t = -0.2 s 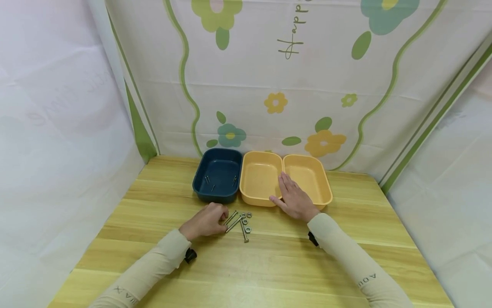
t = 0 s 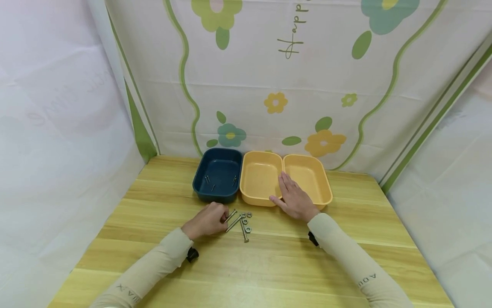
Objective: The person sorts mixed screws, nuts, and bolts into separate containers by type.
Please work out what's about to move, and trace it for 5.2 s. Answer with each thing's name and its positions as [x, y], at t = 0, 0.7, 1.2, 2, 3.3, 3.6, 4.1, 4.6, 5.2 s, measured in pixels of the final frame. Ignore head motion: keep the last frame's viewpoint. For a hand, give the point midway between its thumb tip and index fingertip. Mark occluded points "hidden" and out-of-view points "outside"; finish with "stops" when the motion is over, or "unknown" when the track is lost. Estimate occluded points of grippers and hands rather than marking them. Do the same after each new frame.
long silver bolt: [230, 216] [231, 217] [234, 214] [245, 194] [259, 180] [251, 173] stops
left hand: [225, 225] [223, 224] [222, 219] [236, 198] [253, 181] [257, 176] [256, 176] [240, 193] [234, 222]

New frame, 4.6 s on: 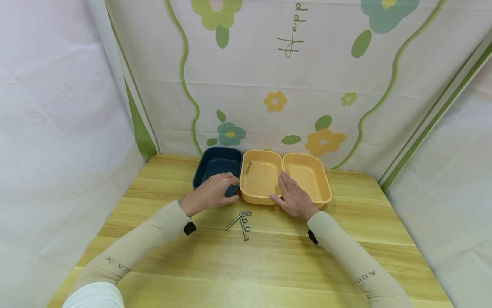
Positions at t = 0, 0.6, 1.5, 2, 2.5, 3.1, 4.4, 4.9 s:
long silver bolt: [232, 222] [232, 222] [232, 217] [232, 220] [232, 214] [237, 194] [259, 182] [251, 171]
left hand: [239, 191] [234, 220] [228, 224] [226, 224] [226, 217] [231, 198] [255, 182] [246, 198]

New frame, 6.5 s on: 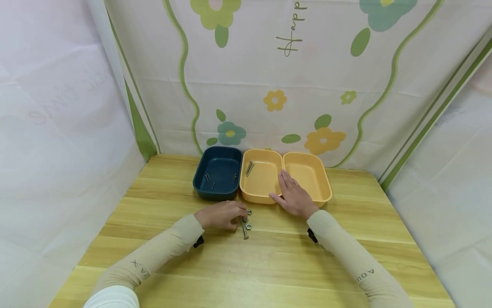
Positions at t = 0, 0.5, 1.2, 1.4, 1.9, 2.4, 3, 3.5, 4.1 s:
long silver bolt: [244, 228] [242, 229] [242, 234] [241, 231] [244, 208] [252, 186] [259, 175] [260, 184] [255, 173]
left hand: [241, 226] [239, 227] [232, 233] [232, 230] [235, 208] [241, 187] [249, 177] [254, 176] [251, 179]

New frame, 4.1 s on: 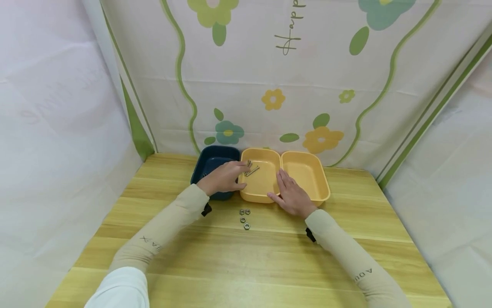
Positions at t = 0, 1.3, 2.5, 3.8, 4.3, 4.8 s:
silver hex nut: [242, 212] [242, 212] [241, 212] [248, 209] [268, 197] [286, 186]
left hand: [249, 179] [240, 212] [243, 217] [249, 212] [269, 200] [287, 188]
right hand: [274, 185] [319, 189] unknown

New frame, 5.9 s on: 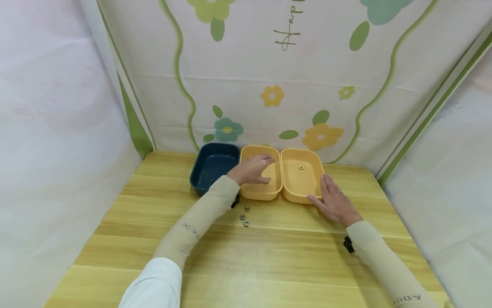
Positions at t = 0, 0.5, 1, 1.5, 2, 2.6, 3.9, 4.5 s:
silver hex nut: [242, 217] [242, 217] [242, 217] [242, 217] [242, 217] [241, 216] [252, 204] [271, 193]
left hand: [273, 171] [254, 179] [245, 205] [243, 219] [243, 223] [242, 223] [254, 209] [272, 197]

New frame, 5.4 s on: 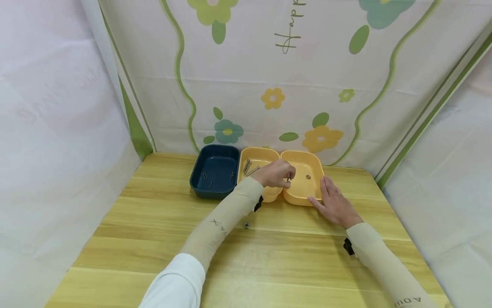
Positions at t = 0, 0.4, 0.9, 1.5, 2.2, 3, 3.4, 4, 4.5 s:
silver hex nut: [288, 180] [292, 184] [297, 189] stops
silver hex nut: [247, 211] [247, 211] [247, 211] [247, 211] [247, 211] [245, 212] [243, 217] [249, 213] [259, 203]
left hand: [291, 183] [295, 178] [280, 174] [261, 190] [249, 211] [248, 218] [243, 223] [247, 218] [257, 207]

